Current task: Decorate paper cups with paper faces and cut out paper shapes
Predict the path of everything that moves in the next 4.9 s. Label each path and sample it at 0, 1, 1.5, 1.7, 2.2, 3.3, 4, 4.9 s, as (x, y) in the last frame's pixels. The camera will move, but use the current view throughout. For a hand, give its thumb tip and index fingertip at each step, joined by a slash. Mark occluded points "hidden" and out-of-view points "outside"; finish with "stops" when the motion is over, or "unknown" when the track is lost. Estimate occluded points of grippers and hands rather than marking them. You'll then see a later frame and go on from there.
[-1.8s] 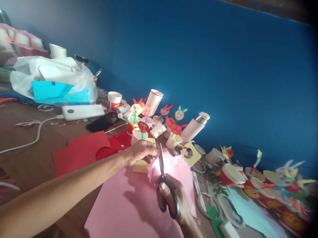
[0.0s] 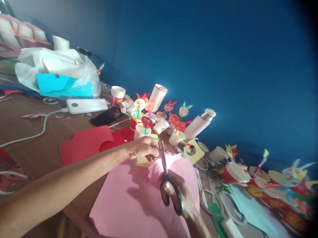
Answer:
black-handled scissors: (166, 173) (167, 175) (181, 166) (188, 166) (183, 170) (188, 168) (188, 167) (167, 169)
pink paper sheet with scalloped cut edge: (179, 172) (178, 172) (172, 176) (169, 177) (180, 182) (192, 186) stops
small pink paper cutout: hidden hidden hidden hidden (166, 173) (173, 166) (171, 164) (170, 157)
left hand: (160, 156)/(160, 157) (158, 158)/(160, 161) (160, 160)/(157, 162) (158, 167)/(155, 169) (163, 179)/(161, 183) (178, 169)/(169, 173) (175, 163)/(168, 166) (169, 155)/(166, 158)
right hand: (164, 183)/(159, 183) (162, 187)/(165, 187) (181, 179)/(173, 174) (175, 174)/(174, 169) (168, 181)/(170, 167) (174, 172)/(177, 164) (176, 168)/(177, 163) (160, 175)/(156, 175)

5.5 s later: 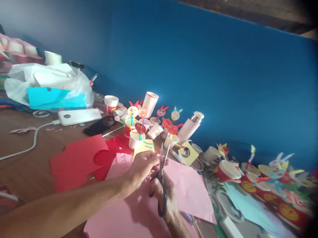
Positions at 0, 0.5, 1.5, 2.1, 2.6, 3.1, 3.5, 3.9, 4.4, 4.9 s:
black-handled scissors: (161, 173) (161, 174) (171, 172) (166, 175) (165, 177) (165, 177) (183, 165) (175, 171) (182, 169) (178, 167)
small pink paper cutout: (163, 161) (163, 160) (163, 160) (162, 159) (162, 160) (162, 161) (160, 167) (163, 175) (166, 173) (163, 167)
right hand: (154, 178)/(152, 181) (154, 178)/(152, 181) (167, 178)/(163, 178) (161, 183)/(159, 183) (161, 184)/(158, 186) (159, 186)/(158, 187) (168, 174)/(170, 170) (163, 177)/(166, 169) (170, 172)/(174, 167) (167, 171)/(169, 167)

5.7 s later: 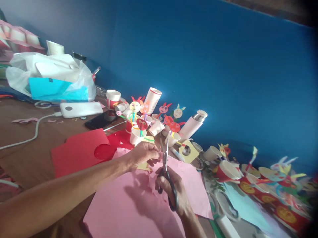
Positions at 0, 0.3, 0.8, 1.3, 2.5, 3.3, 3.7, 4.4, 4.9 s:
black-handled scissors: (165, 171) (164, 171) (164, 171) (165, 173) (164, 176) (169, 179) (180, 170) (171, 175) (138, 188)
small pink paper cutout: (161, 156) (162, 156) (161, 156) (161, 156) (157, 158) (156, 164) (159, 162) (156, 144) (154, 141)
left hand: (163, 155)/(160, 158) (162, 155)/(160, 157) (163, 157)/(160, 159) (159, 158)/(160, 159) (156, 161)/(156, 163) (158, 169)/(157, 172) (160, 165)/(157, 166) (158, 143)/(155, 146) (155, 140)/(152, 145)
right hand: (159, 176)/(157, 175) (158, 178)/(157, 177) (157, 178)/(157, 178) (158, 180)/(156, 181) (156, 185)/(159, 185) (165, 189)/(170, 189) (172, 175)/(173, 173) (169, 184)/(174, 169) (143, 216)/(145, 184)

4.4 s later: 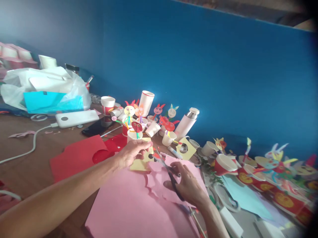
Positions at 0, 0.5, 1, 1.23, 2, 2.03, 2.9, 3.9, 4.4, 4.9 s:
black-handled scissors: (169, 173) (138, 189) (132, 186) (129, 184) stops
small pink paper cutout: (152, 144) (149, 141) (149, 143) (149, 147) (146, 152) (146, 152) (150, 156) (154, 158) (155, 156) (151, 157)
white paper cup with dark red face: (134, 137) (134, 137) (134, 137) (134, 137) (134, 137) (134, 137) (132, 137) (133, 141) (139, 136) (145, 141)
left hand: (153, 143)/(151, 146) (150, 141)/(148, 145) (150, 144)/(149, 149) (148, 146)/(148, 152) (147, 152)/(145, 159) (147, 152)/(144, 159) (132, 135)/(131, 141) (129, 135)/(131, 137) (134, 129)/(136, 131) (143, 133)/(145, 136)
right hand: (167, 182)/(171, 167) (143, 215)/(144, 184) (142, 202)/(142, 187) (141, 184)/(140, 178) (146, 152)/(144, 156) (146, 152)/(144, 156) (153, 156)/(150, 161) (157, 155)/(155, 159) (158, 154)/(155, 158) (155, 155)/(153, 160)

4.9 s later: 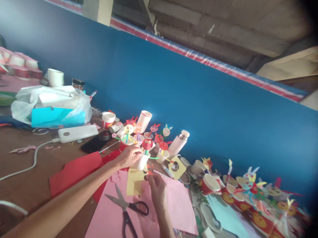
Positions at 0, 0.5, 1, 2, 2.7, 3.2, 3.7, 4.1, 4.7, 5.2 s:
small pink paper cutout: (147, 177) (144, 179) (140, 185) (146, 178) (147, 177) (148, 174) (145, 176) (143, 177) (139, 172) (135, 168)
white paper cup with dark red face: (142, 160) (138, 162) (138, 163) (137, 156) stops
left hand: (141, 153)/(142, 156) (137, 154)/(138, 157) (136, 155)/(138, 158) (133, 152)/(135, 154) (134, 155)/(137, 153) (148, 173)/(146, 176) (146, 177)/(144, 180) (143, 175)/(140, 179) unknown
right hand: (150, 175)/(148, 180) (146, 177)/(146, 184) (141, 183)/(141, 190) (149, 178)/(147, 183) (150, 177)/(147, 179) (153, 175)/(150, 177) (147, 177)/(144, 180) (146, 178)/(143, 180) (163, 186)/(159, 188) (162, 190)/(158, 192)

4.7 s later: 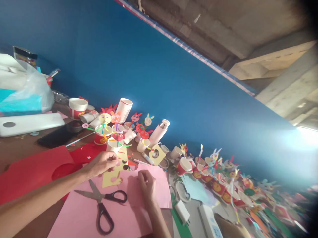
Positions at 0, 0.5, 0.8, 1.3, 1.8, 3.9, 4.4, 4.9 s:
small pink paper cutout: (116, 163) (111, 160) (111, 158) (111, 159) (112, 160) hidden hidden hidden
pen with black cap: (142, 163) (142, 163) (142, 163) (142, 163) (142, 163) (142, 163) (141, 153) (148, 151)
right hand: (142, 173)/(138, 176) (140, 177)/(136, 180) (129, 184)/(126, 187) (116, 195)/(121, 190) (131, 186)/(130, 188) (133, 167)/(132, 167) (142, 158)/(140, 155) (148, 152)/(146, 152)

